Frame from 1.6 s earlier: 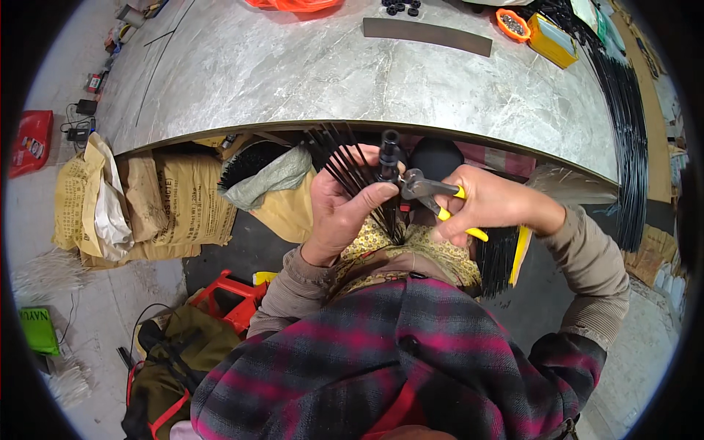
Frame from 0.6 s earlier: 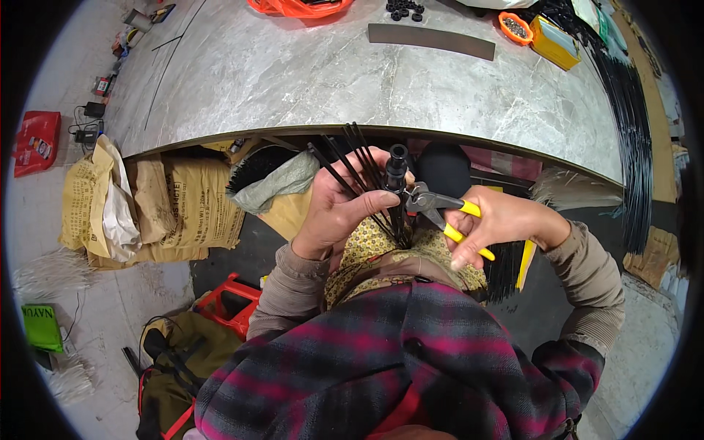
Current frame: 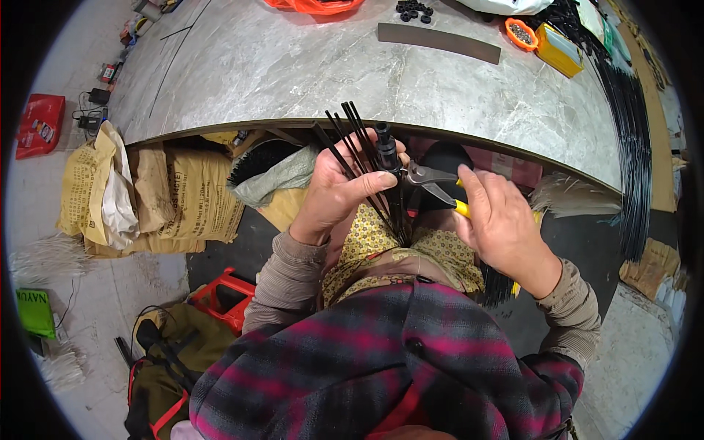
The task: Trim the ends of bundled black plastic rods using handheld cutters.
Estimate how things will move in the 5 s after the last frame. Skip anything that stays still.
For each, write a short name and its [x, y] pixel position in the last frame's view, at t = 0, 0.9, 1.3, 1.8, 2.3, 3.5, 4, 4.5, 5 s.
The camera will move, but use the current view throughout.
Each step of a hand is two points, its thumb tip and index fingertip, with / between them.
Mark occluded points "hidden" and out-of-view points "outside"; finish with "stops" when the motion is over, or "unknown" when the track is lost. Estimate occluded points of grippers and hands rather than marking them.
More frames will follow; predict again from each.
black rod bundle with central shaft (umbrella frame): [384, 174] [398, 183] [398, 179] [399, 178] [405, 176] [410, 168] [417, 164] [428, 155] [421, 144]
yellow-handled cutters: [445, 186] [448, 225] [449, 211] [459, 209] [457, 219] [453, 221] [468, 218] [491, 193] [486, 190]
left hand: [394, 178]/[391, 143] [408, 190]/[406, 150] [411, 187]/[410, 149] [409, 185]/[410, 150] [409, 184]/[416, 146] [417, 176]/[429, 144] [425, 170]/[438, 141] [430, 150]/[435, 123] [424, 147]/[427, 125]
right hand: [462, 214]/[465, 168] [441, 267]/[446, 246] [449, 249]/[457, 218] [460, 240]/[467, 192] [458, 253]/[451, 219] [458, 253]/[434, 220] [479, 244]/[446, 221] [502, 211]/[471, 199] [498, 212]/[473, 187]

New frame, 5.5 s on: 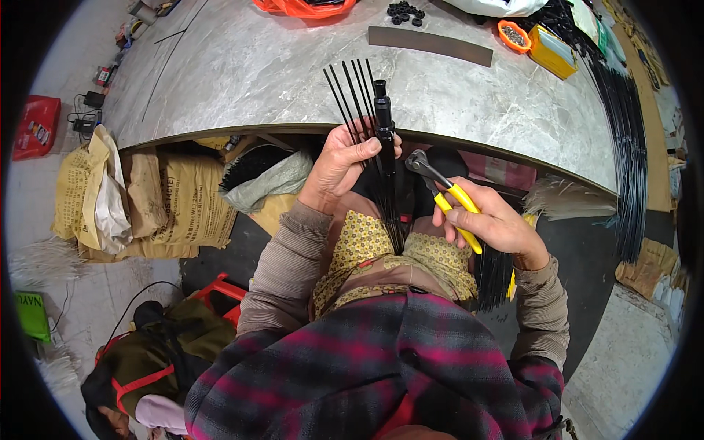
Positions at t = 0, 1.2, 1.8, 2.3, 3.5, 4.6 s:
black rod bundle with central shaft (umbrella frame): [381, 152] [366, 149] [352, 153] [351, 163] [360, 171] [373, 172]
yellow-handled cutters: [445, 196] [423, 195] [422, 194] [412, 203] [422, 207] [439, 195]
left hand: [382, 144]/[388, 127] [373, 143]/[363, 124] [353, 141]/[358, 123] [347, 156]/[351, 134] [364, 169]/[364, 143] [382, 170]/[376, 145]
right hand: [451, 216]/[433, 194] [425, 212]/[410, 192] [425, 213]/[409, 190] [417, 226]/[398, 202] [423, 251]/[421, 221] [455, 220]/[445, 165]

